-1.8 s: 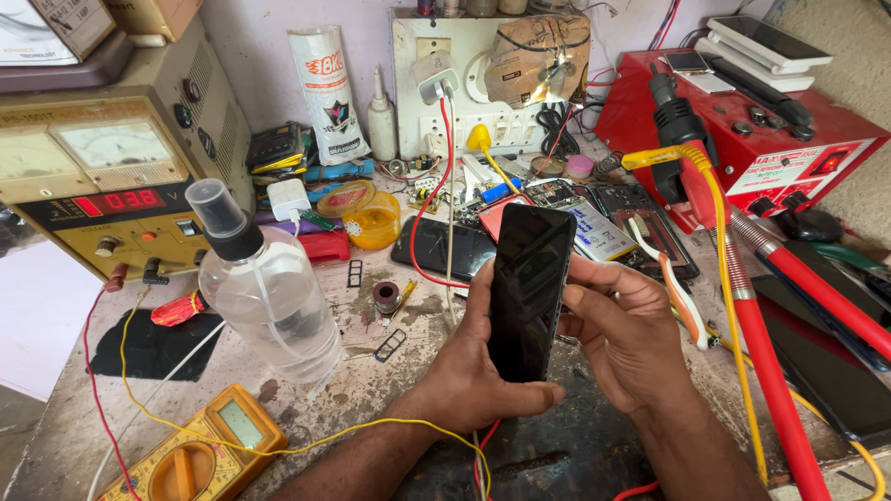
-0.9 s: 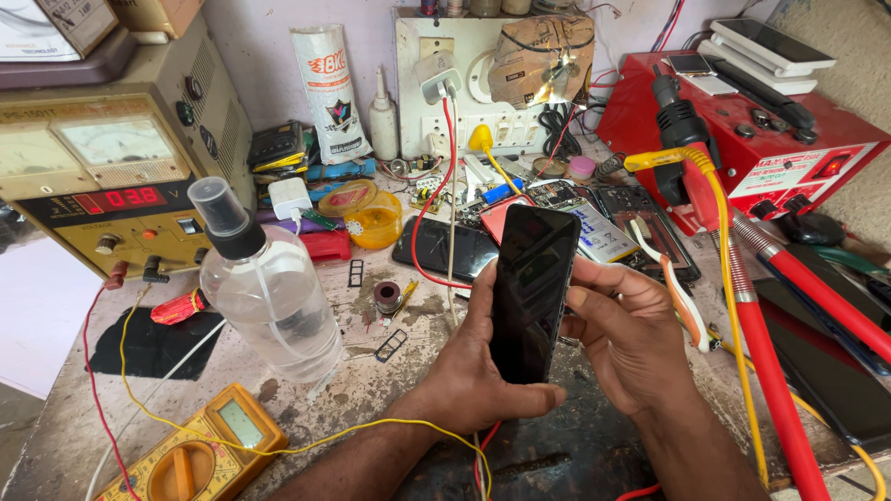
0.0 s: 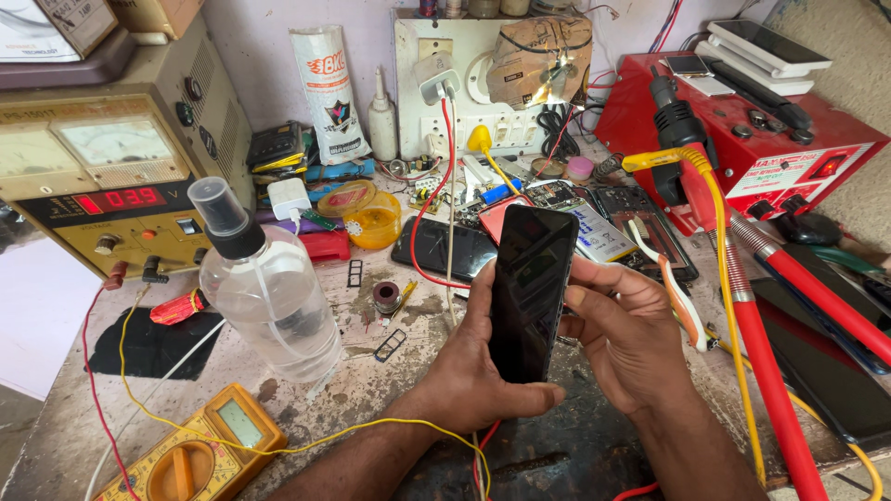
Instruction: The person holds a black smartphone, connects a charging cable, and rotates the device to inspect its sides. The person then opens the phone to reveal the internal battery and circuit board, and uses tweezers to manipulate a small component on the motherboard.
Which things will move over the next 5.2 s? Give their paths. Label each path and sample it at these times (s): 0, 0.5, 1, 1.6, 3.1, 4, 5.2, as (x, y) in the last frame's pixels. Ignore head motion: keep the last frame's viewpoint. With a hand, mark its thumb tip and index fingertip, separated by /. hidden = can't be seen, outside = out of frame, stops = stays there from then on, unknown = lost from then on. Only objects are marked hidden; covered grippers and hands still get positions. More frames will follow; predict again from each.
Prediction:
black smartphone with open back: (532, 294) (533, 293) (533, 291) (534, 291) (532, 290) (486, 275) (483, 324)
red charging cable with white plug: (486, 440) (488, 439) (487, 438) (489, 438) (488, 437) (514, 424) (583, 468)
left hand: (558, 401)/(502, 253) (557, 399)/(499, 254) (559, 399)/(503, 254) (561, 397)/(502, 252) (561, 393)/(487, 255) (513, 351)/(466, 254) (470, 324)/(476, 265)
right hand: (578, 293)/(572, 266) (579, 291)/(573, 266) (580, 292)/(573, 264) (580, 292)/(571, 266) (581, 289)/(573, 263) (540, 335)/(519, 302) (502, 417)/(528, 313)

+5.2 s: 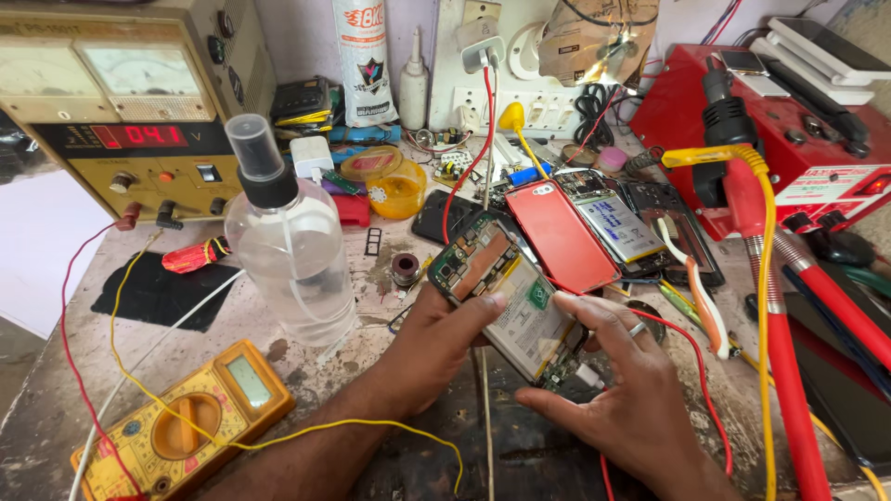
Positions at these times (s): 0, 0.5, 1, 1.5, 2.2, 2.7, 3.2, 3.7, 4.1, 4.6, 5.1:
black smartphone with open back: (511, 302) (475, 280) (484, 253) (485, 247) (486, 246) (522, 242) (530, 238) (549, 254) (557, 261) (564, 271) (568, 282)
red charging cable with white plug: (604, 459) (586, 399) (565, 388) (557, 390) (538, 390) (544, 391) (529, 395) (524, 402) (522, 404) (523, 411) (523, 419)
small dark circuit board: (564, 370) (535, 350) (530, 341) (532, 337) (522, 334) (533, 329) hidden hidden hidden hidden hidden
left hand: (498, 300)/(507, 241) (465, 265)/(473, 228) (533, 324)/(541, 306) (525, 327)/(527, 293) (513, 322)/(509, 269) (517, 323)/(525, 261) (524, 325)/(528, 261) (531, 342)/(543, 287) (530, 346)/(549, 296) (532, 357)/(556, 308) (537, 360)/(555, 322)
right hand: (520, 399)/(561, 296) (576, 358)/(573, 298) (555, 336)/(552, 288) (561, 344)/(559, 288) (547, 347)/(543, 292) (561, 335)/(560, 295) (547, 349)/(555, 300) (613, 227)/(592, 204) (600, 226)/(602, 216) (592, 241)/(583, 215) (566, 253)/(568, 234)

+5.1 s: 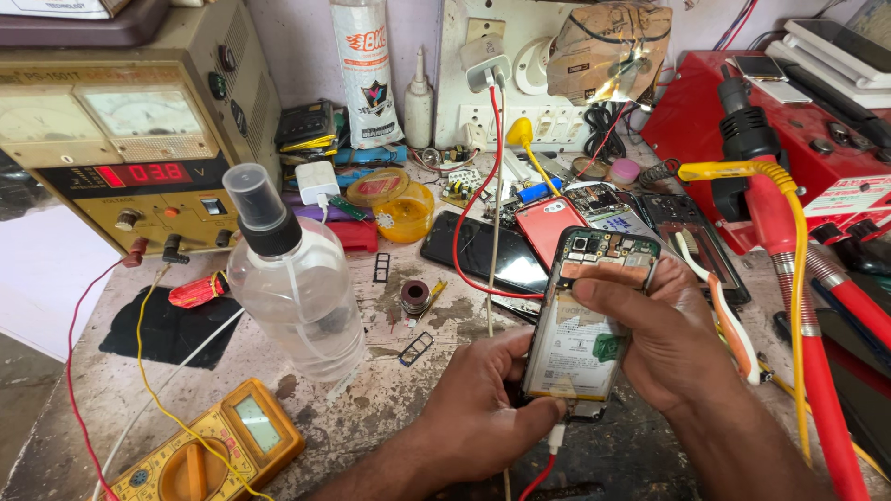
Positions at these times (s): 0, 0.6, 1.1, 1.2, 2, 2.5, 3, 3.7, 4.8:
black smartphone with open back: (589, 321) (542, 281) (545, 277) (543, 279) (524, 271) (503, 279) (449, 277) (436, 265) (485, 299)
red charging cable with white plug: (546, 470) (533, 442) (536, 436) (537, 436) (558, 423) (557, 428) (547, 422) (555, 421) (534, 410)
small dark circuit board: hidden (545, 372) (547, 368) (547, 368) (538, 357) (518, 350) (499, 343) (500, 326) (493, 332)
left hand: (559, 407)/(576, 364) (539, 365)/(526, 299) (537, 358)/(529, 285) (538, 360)/(516, 272) (508, 310)/(540, 285) (523, 330)/(481, 252) (486, 310)/(481, 258) (487, 315)/(475, 274) (475, 282)/(491, 275)
right hand: (586, 290)/(587, 270) (590, 295)/(563, 260) (579, 297)/(564, 256) (577, 300)/(563, 257) (560, 305)/(557, 268) (540, 322)/(530, 306) (510, 365)/(519, 316) (518, 338)/(526, 322) (514, 363)/(511, 324)

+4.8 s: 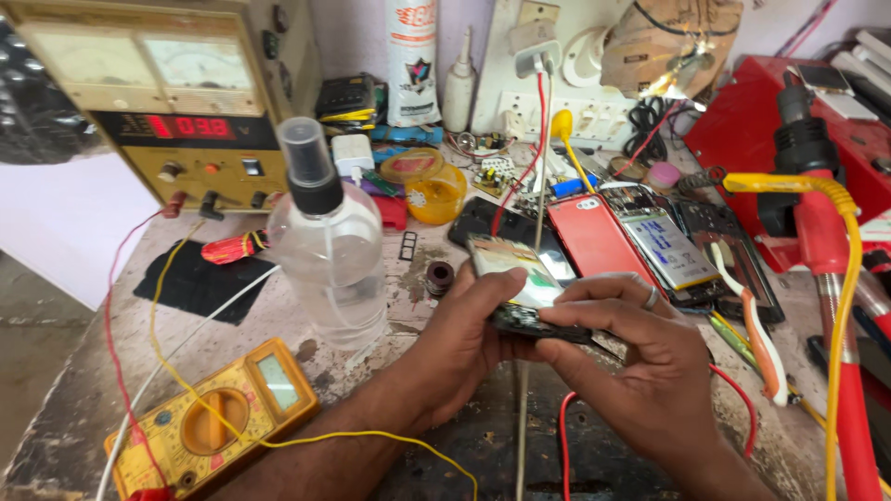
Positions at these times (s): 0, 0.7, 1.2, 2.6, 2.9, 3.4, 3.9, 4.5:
black smartphone with open back: (521, 287) (479, 259) (503, 261) (502, 253) (501, 259) (506, 262) stops
small dark circuit board: (526, 320) (501, 299) (504, 299) (486, 321) (485, 325) (489, 338) stops
left hand: (513, 268)/(527, 263) (463, 238)/(498, 218) (466, 250)/(475, 185) (458, 257)/(477, 203) (460, 255)/(481, 203) (472, 262)/(479, 213) stops
right hand: (546, 354)/(548, 314) (516, 332)/(516, 300) (530, 318)/(525, 296) (510, 324)/(499, 296) (509, 330)/(502, 305) (505, 333)/(497, 305) (502, 327)/(492, 297) (493, 322)/(488, 296)

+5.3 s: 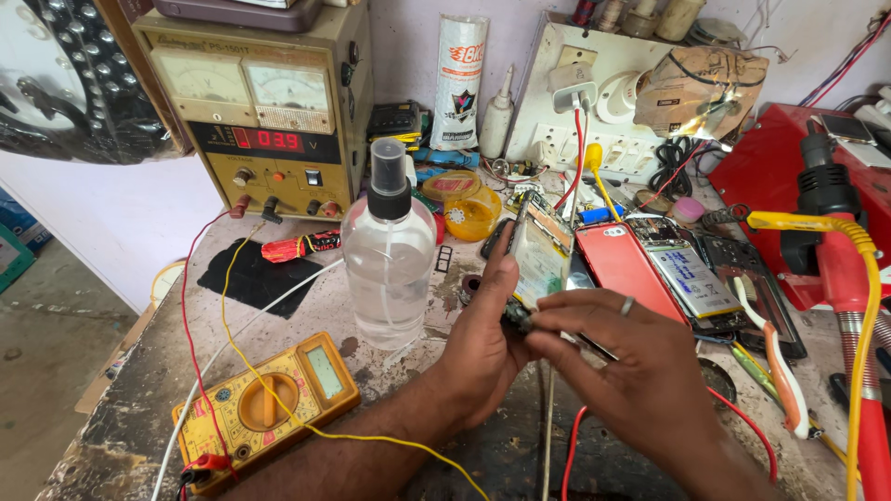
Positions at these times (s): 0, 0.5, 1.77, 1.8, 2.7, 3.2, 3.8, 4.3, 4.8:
black smartphone with open back: (537, 264) (529, 279) (548, 340) stops
small dark circuit board: (519, 320) (623, 257) (587, 299) (586, 298) (586, 298) (564, 284) (577, 305) (584, 305) (569, 296)
metal tweezers: (596, 348) (596, 348) (596, 348) (596, 348) (596, 348) (596, 348) (611, 354) (723, 316) (779, 204)
left hand: (501, 262)/(520, 229) (495, 271)/(496, 240) (581, 307)/(587, 273) (583, 303)/(594, 279) (574, 306)/(585, 287) (569, 299)/(571, 281) (577, 317)/(582, 295) (575, 314)/(582, 296) (563, 306)/(572, 288)
right hand: (541, 344)/(544, 316) (641, 272)/(637, 260) (615, 311)/(617, 288) (614, 312)/(616, 290) (606, 307)/(610, 286) (643, 283)/(642, 261) (612, 362)/(632, 357) (676, 315)/(682, 311) (718, 256)/(729, 203)

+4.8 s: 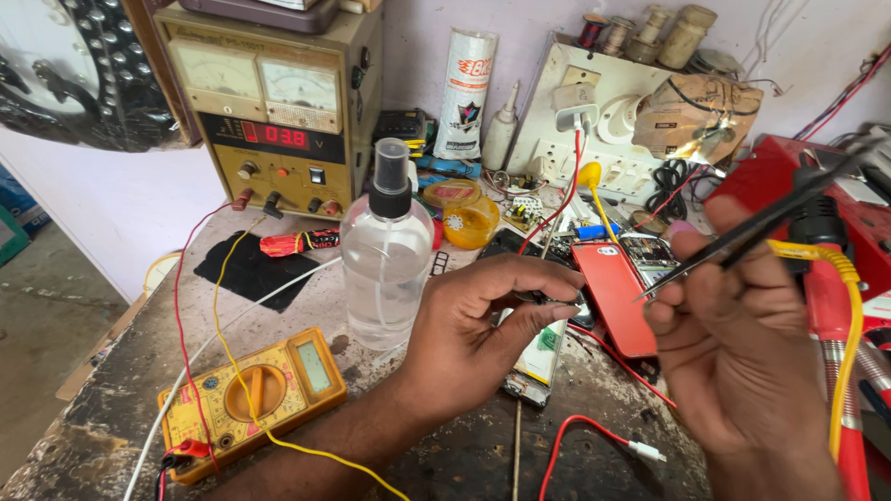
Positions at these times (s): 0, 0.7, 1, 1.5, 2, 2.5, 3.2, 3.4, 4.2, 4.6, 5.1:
small dark circuit board: (562, 302) (559, 304) (555, 304) (549, 303) (533, 299) (531, 298) (533, 299) (534, 300) stops
metal tweezers: (763, 223) (735, 291) (728, 315) (711, 345) (671, 355) (700, 367) (705, 379) (704, 363) (699, 391) (687, 380) (709, 365)
left hand: (556, 311)/(566, 293) (546, 305)/(566, 290) (544, 304)/(570, 293) (550, 304)/(558, 294) (540, 301)/(544, 292) (544, 299)/(545, 289) (544, 307)/(542, 295) (548, 305)/(545, 295) (532, 308)/(541, 300) stops
right hand: (707, 272)/(719, 223) (681, 295)/(765, 263) (653, 304)/(748, 285) (614, 319)/(716, 304) (587, 324)/(652, 315) (593, 324)/(643, 321) (590, 336)/(627, 329) (600, 326)/(645, 325) (594, 336)/(637, 331) (598, 334)/(643, 333) (606, 337)/(647, 335)

